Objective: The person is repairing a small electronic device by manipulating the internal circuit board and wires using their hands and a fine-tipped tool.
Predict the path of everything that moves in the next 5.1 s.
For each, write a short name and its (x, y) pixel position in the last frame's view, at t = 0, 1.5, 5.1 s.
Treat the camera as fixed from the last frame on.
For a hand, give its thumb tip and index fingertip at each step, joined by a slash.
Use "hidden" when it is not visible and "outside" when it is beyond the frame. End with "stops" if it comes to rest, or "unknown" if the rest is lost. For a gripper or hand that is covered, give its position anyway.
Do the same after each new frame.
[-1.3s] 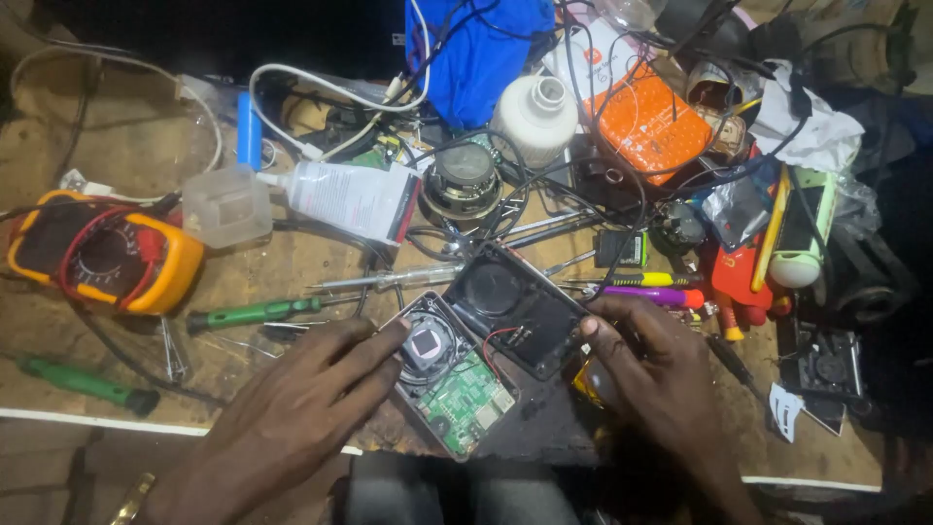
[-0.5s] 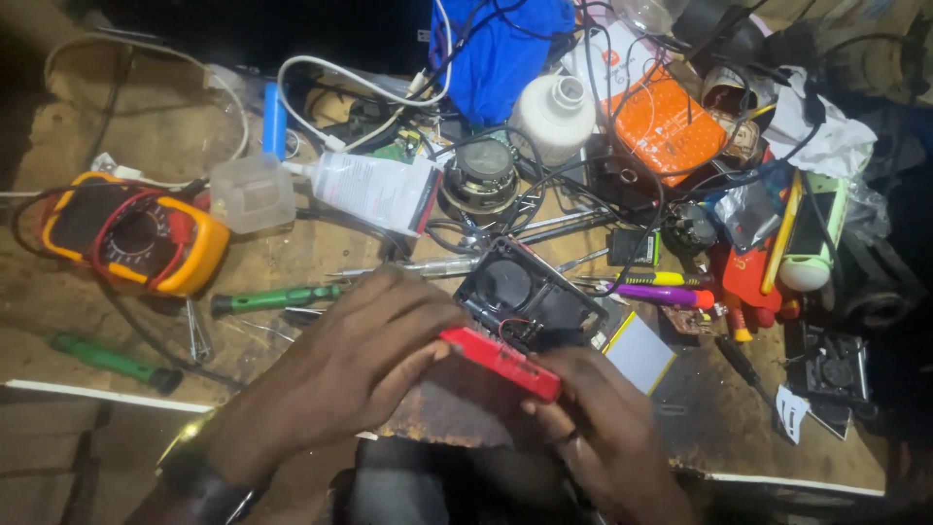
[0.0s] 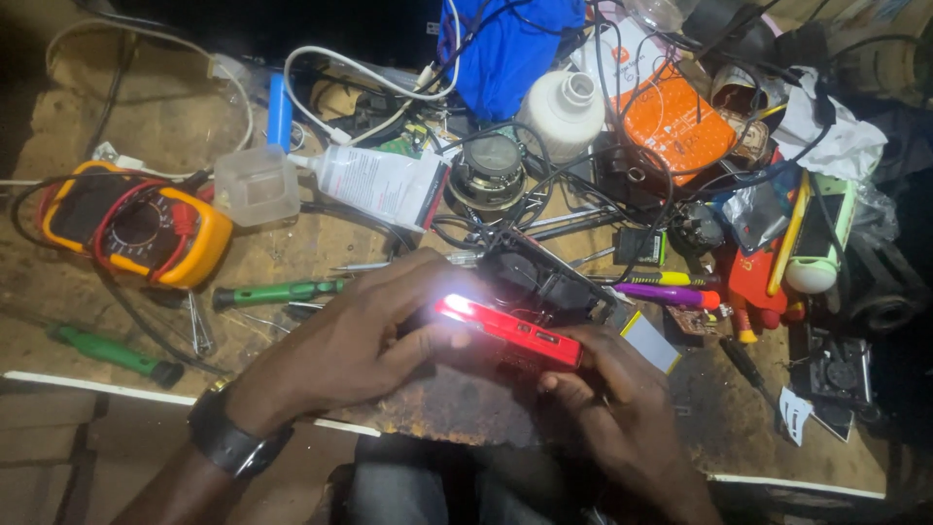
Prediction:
red radio front half with green circuit board: (506, 334) (484, 389) hidden
left hand: (461, 326)/(489, 295) (447, 415)/(455, 403) unknown
right hand: (551, 377)/(555, 337) (578, 412)/(566, 395) unknown

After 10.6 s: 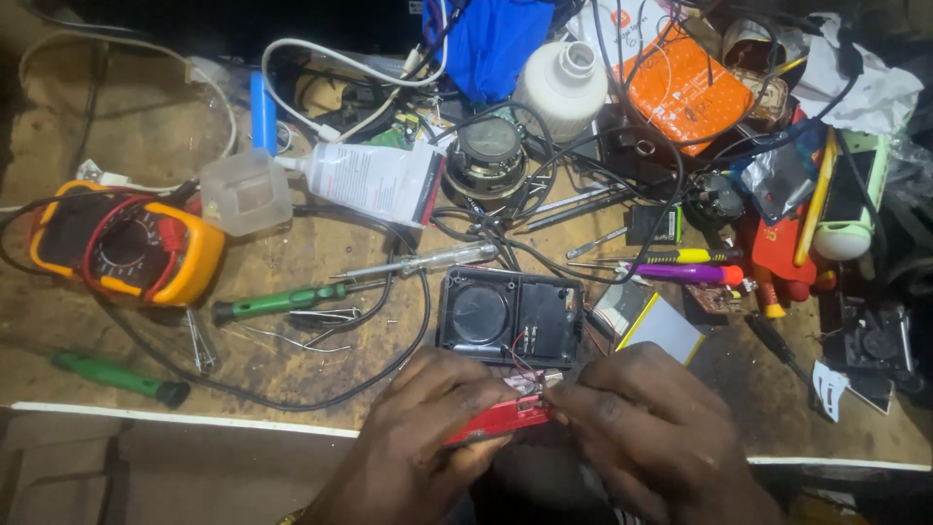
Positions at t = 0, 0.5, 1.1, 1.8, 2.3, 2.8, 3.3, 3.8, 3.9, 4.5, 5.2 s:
red radio front half with green circuit board: (499, 413) (500, 414) (497, 419) (490, 430) (495, 439) (499, 439) (502, 439) (519, 442) (520, 441) (521, 434) (517, 430)
black fine-tipped tweezers: hidden hidden hidden (518, 443) (529, 462) (511, 464) (506, 459) (593, 468) (571, 447) (532, 455) (527, 452)
left hand: (503, 435)/(514, 397) (499, 437)/(520, 401) (501, 428)/(517, 407) (488, 444)/(503, 402) (494, 464)/(510, 431) (491, 477)/(515, 431) (474, 488)/(511, 419) (493, 470)/(515, 429) (489, 465)/(515, 432) (489, 466)/(513, 424) (485, 465)/(511, 418)
right hand: (582, 441)/(550, 394) (577, 433)/(548, 394) (548, 422)/(535, 392) (503, 434)/(529, 410) (530, 442)/(537, 414) (529, 454)/(544, 433) (529, 454)/(551, 443) (600, 495)/(582, 456) (578, 498)/(580, 441) (540, 470)/(543, 452) (540, 459)/(541, 463)

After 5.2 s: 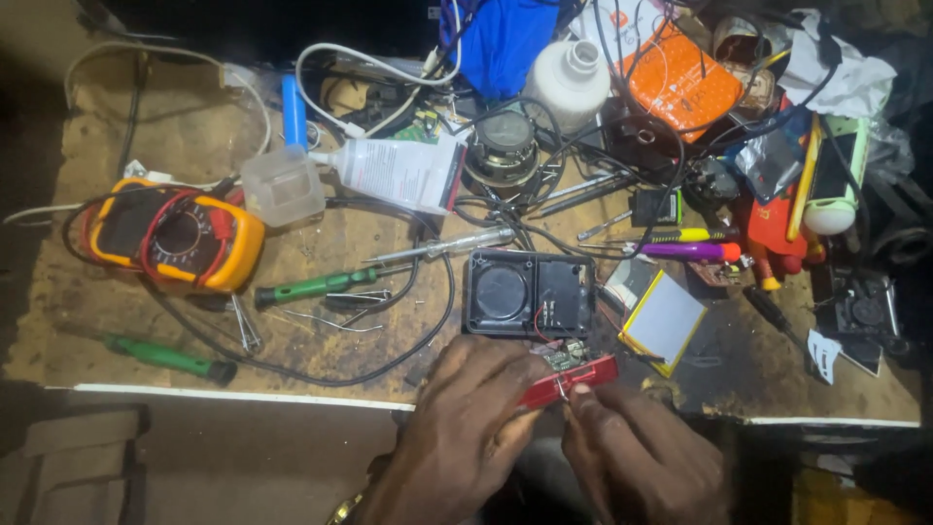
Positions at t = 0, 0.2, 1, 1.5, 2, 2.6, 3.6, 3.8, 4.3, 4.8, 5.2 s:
right hand: (577, 405)/(578, 409) (576, 404)/(576, 404) (600, 392)/(578, 386) (579, 406)/(578, 395) (570, 407)/(572, 404) (576, 417)/(577, 403) (573, 413)/(571, 413) (574, 408)/(572, 408) (573, 406)/(576, 407) (579, 414)/(581, 404) (582, 410)/(579, 402)

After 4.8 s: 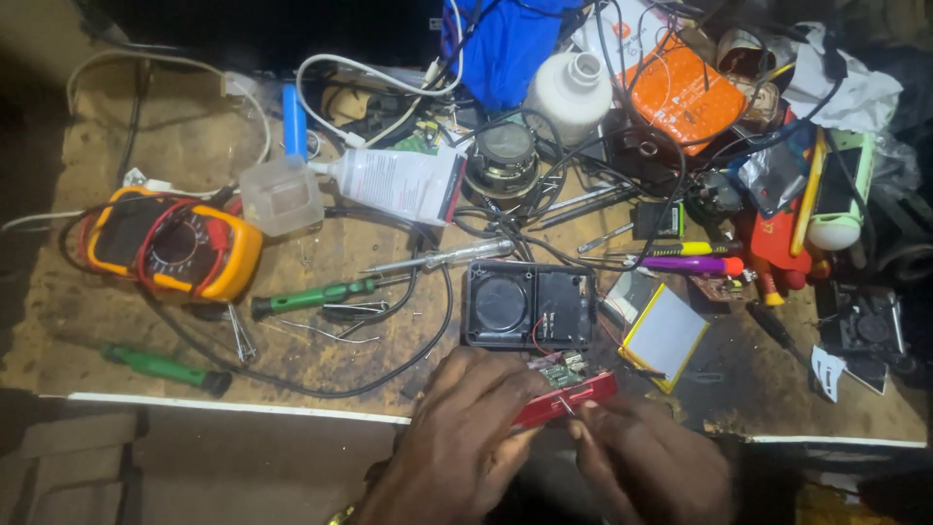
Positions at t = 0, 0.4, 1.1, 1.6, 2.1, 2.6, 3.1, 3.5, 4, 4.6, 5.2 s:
black fine-tipped tweezers: (570, 413) (567, 414) (565, 419) (565, 416) (567, 418) (573, 414) (579, 423) (571, 458) hidden hidden hidden
left hand: (538, 425)/(546, 388) (539, 425)/(545, 386) (536, 432)/(554, 396) (550, 426)/(556, 401) (544, 431)/(557, 395) (542, 431)/(554, 398) (559, 441)/(564, 404) (556, 432)/(565, 423) (566, 431)/(567, 417) (573, 421)/(572, 413) (574, 433)/(572, 412)
right hand: (578, 432)/(581, 421) (582, 427)/(579, 419) (574, 421)/(577, 448) (574, 425)/(588, 456) (575, 435)/(576, 443) (584, 436)/(584, 438) (581, 434)/(583, 448) (577, 465)/(572, 461) (581, 444)/(577, 441) (584, 440)/(575, 449) (585, 447)/(582, 459)

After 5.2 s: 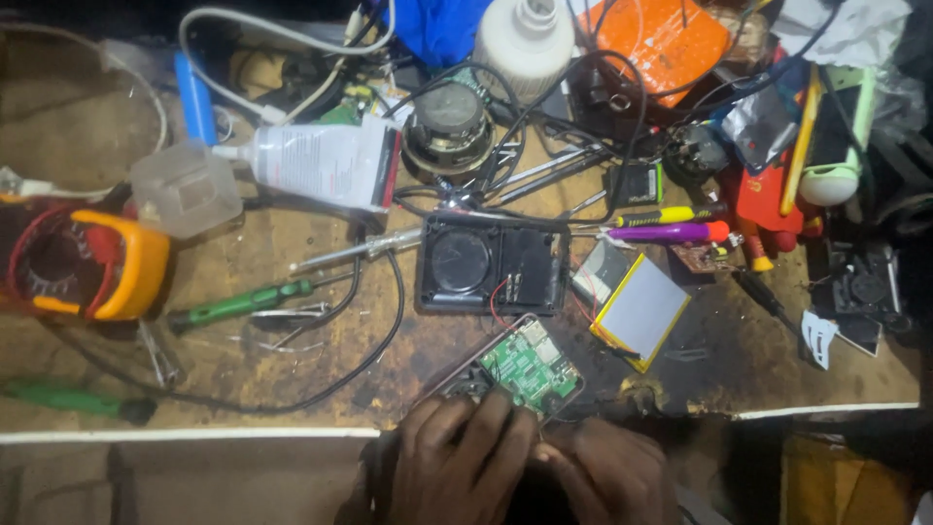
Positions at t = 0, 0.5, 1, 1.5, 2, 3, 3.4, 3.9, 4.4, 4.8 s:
red radio front half with green circuit board: (510, 382) (516, 382) (486, 360) (473, 330) (483, 360) (482, 351) (475, 324) (472, 325) (474, 329) (484, 353)
black fine-tipped tweezers: hidden (605, 443) (568, 407) (592, 334) (574, 370) (652, 372) (704, 355) (728, 338) (793, 367) (793, 367)
left hand: (531, 441)/(530, 415) (516, 438)/(518, 426) (488, 387)/(508, 336) (476, 353)/(490, 314) (482, 389)/(501, 334) (482, 381)/(499, 328) (473, 346)/(479, 303) (468, 335)/(476, 290) (467, 346)/(474, 300) (480, 383)/(496, 329)
right hand: (548, 450)/(548, 461) (580, 460)/(580, 433) (567, 417)/(559, 386) (590, 354)/(595, 334) (572, 384)/(576, 371) (655, 383)/(655, 373) (707, 371)/(708, 353) (720, 359)/(722, 342) (560, 359)/(565, 314) (556, 358)/(575, 335)

